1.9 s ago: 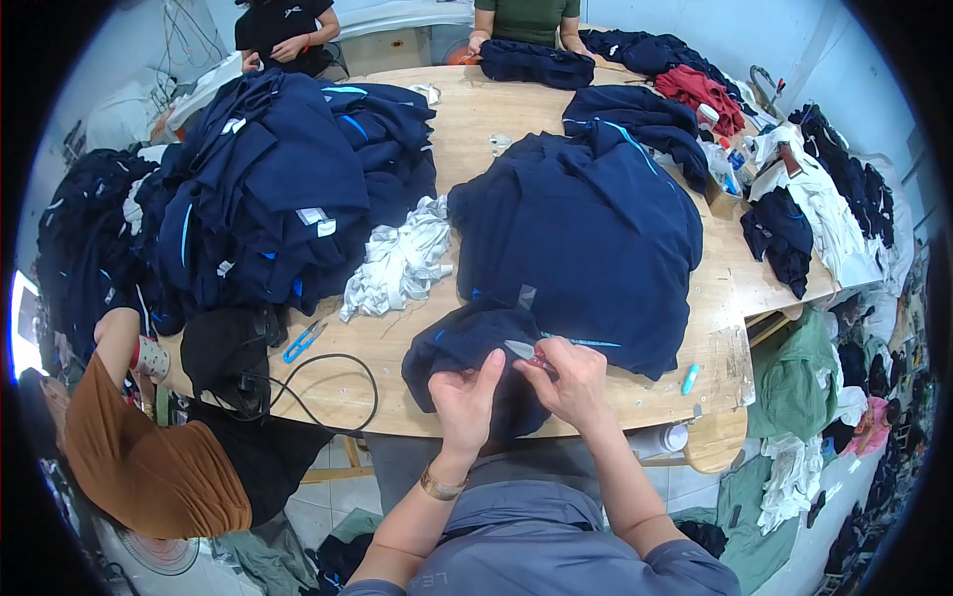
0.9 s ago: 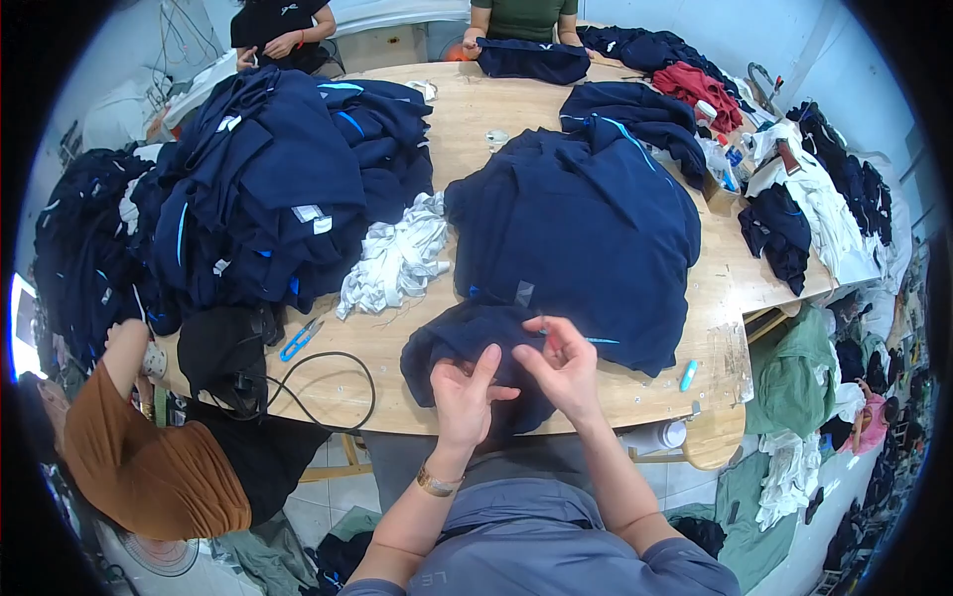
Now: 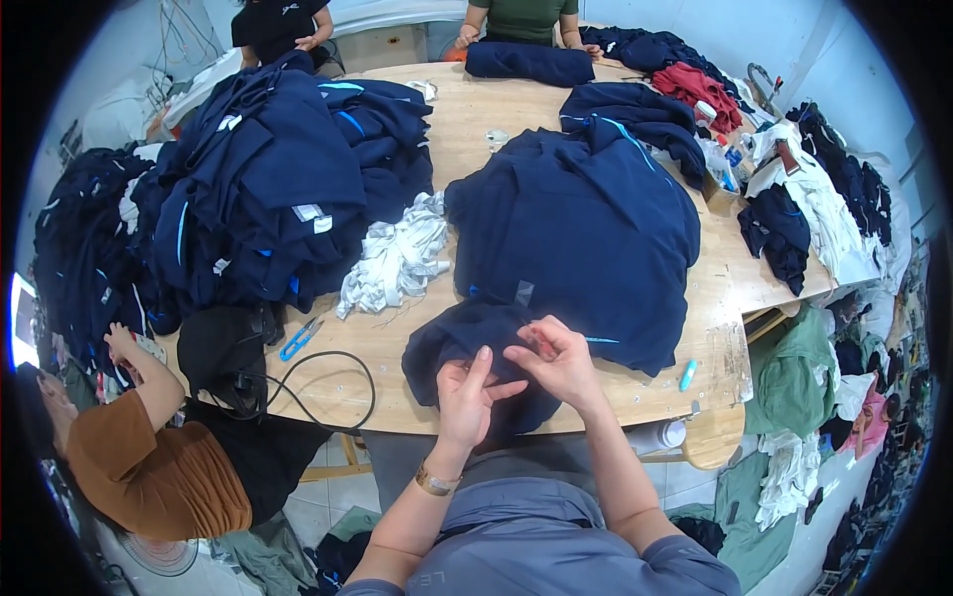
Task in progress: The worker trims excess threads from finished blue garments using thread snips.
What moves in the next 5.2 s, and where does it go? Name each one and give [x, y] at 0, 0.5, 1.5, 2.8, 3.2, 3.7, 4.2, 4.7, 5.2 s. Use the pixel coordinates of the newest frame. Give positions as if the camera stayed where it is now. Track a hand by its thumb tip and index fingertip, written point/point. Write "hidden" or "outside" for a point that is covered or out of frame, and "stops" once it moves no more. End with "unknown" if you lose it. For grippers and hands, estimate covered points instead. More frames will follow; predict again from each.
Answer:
red thread snips: [541, 343] [513, 406] hidden [554, 338] [539, 347] [538, 349] [538, 347] [538, 352] [550, 350]
left hand: [484, 347]/[500, 354] [470, 341]/[492, 356] [462, 330]/[485, 326] [480, 330]/[498, 328] [468, 330]/[494, 328] [472, 331]/[498, 329] [473, 333]/[499, 330] [474, 334]/[501, 331] [482, 335]/[495, 332]
right hand: [519, 344]/[522, 331] [522, 384]/[510, 361] [547, 363]/[547, 366] [537, 349]/[555, 347] [521, 355]/[548, 349] [519, 361]/[549, 348] [524, 360]/[545, 343] [529, 359]/[546, 351] [537, 360]/[555, 355]

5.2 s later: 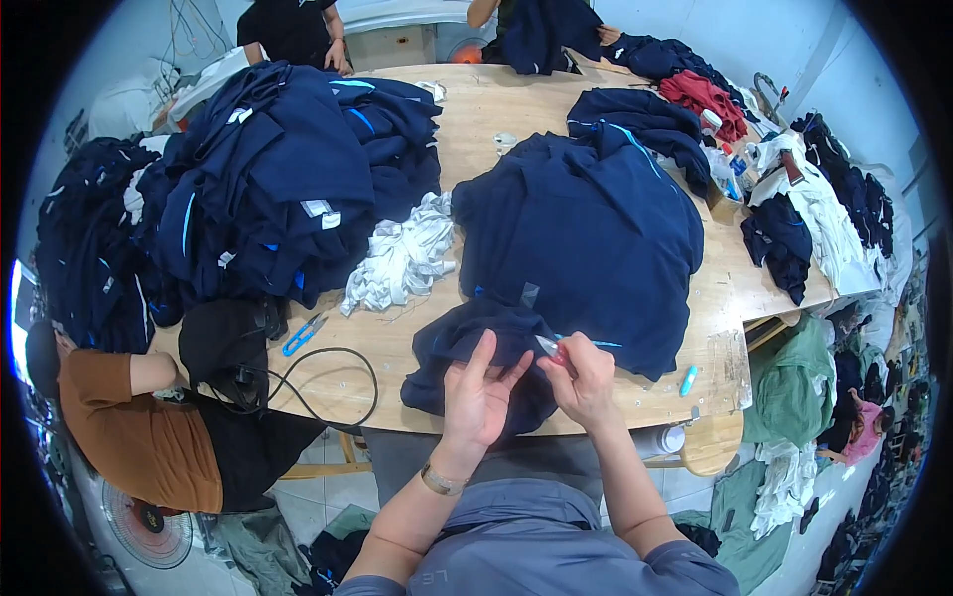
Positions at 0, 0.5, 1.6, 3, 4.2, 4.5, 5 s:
red thread snips: [554, 352] [540, 349] [510, 367] [536, 361] [538, 365] [531, 361] [529, 364]
left hand: [487, 335]/[500, 333] [486, 338]/[499, 331] [478, 357]/[504, 368] [475, 336]/[499, 341] [476, 336]/[499, 348] [478, 340]/[500, 355] [485, 344]/[501, 345]
right hand: [540, 362]/[558, 357] [531, 360]/[552, 351] [507, 375]/[511, 359] [520, 370]/[546, 363] [521, 374]/[547, 364] [514, 373]/[542, 363] [523, 355]/[524, 342]

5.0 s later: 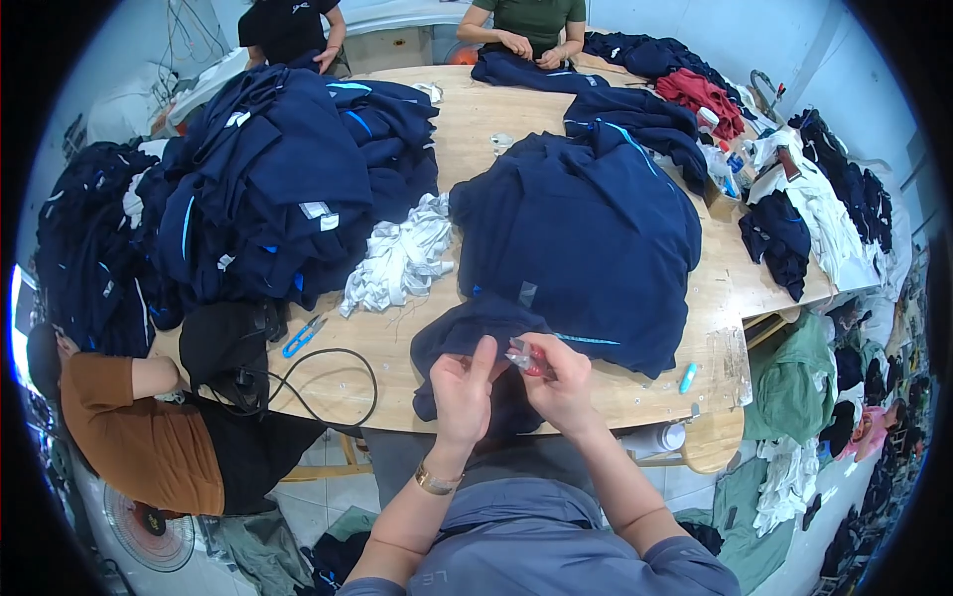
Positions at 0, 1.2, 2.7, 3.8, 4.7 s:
right hand: [522, 353]/[522, 340] [510, 373]/[538, 366] [525, 372]/[547, 363] [525, 379]/[552, 365] [520, 396]/[548, 377]

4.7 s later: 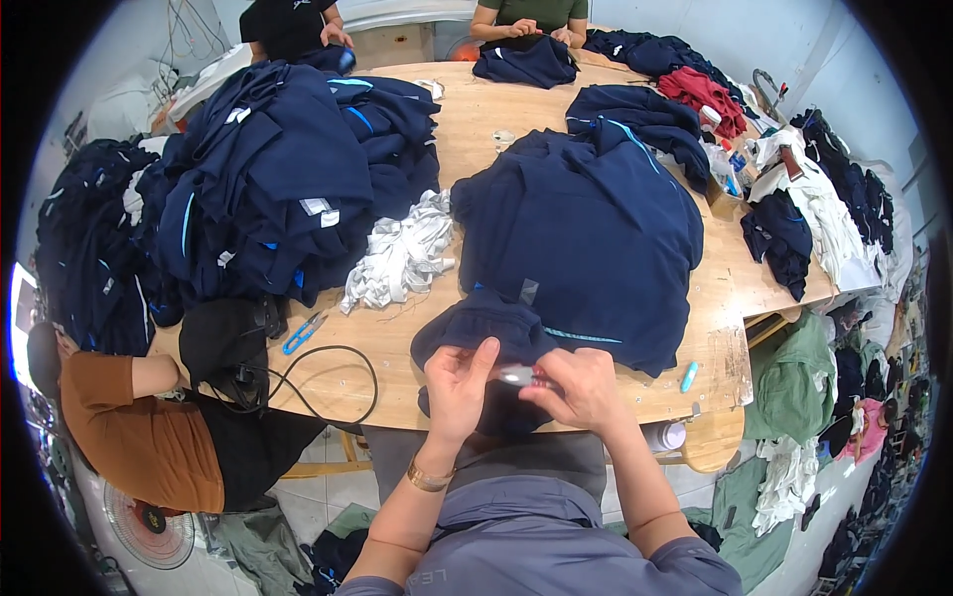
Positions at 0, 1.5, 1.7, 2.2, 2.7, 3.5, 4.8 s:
red thread snips: [532, 378] [570, 336] [572, 327] [548, 357] [552, 353] [574, 310] [631, 276]
crumpled navy garment: [484, 359] [500, 366] [499, 365] [488, 365] [488, 367] [491, 366] [532, 359]
left hand: [491, 342]/[499, 339] [516, 345]/[496, 321] [517, 352]/[519, 350] [504, 340]/[503, 345] [500, 340]/[501, 363] [510, 347]/[503, 350] [510, 336]/[512, 321]
right hand: [522, 394]/[550, 375] [547, 342]/[546, 352] [547, 341]/[543, 350] [528, 356]/[533, 344] [536, 374]/[568, 359] [540, 358]/[571, 339] [602, 289]/[615, 291]

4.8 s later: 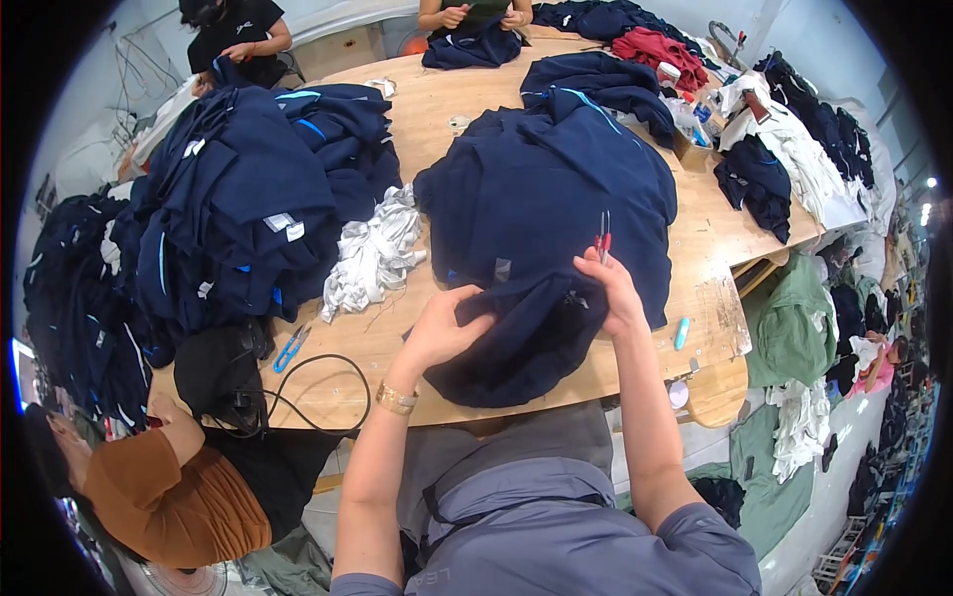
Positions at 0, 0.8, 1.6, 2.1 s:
red thread snips: [603, 240] [602, 284] [581, 314] [548, 314]
crumpled navy garment: [515, 338] [462, 341] [459, 348] [453, 345]
left hand: [489, 319]/[489, 303] [386, 302]/[379, 288] [502, 342]/[500, 335] [479, 343]/[483, 337]
right hand: [575, 258]/[589, 257] [576, 295]/[590, 294] [544, 327]/[561, 326] [515, 330]/[530, 329]

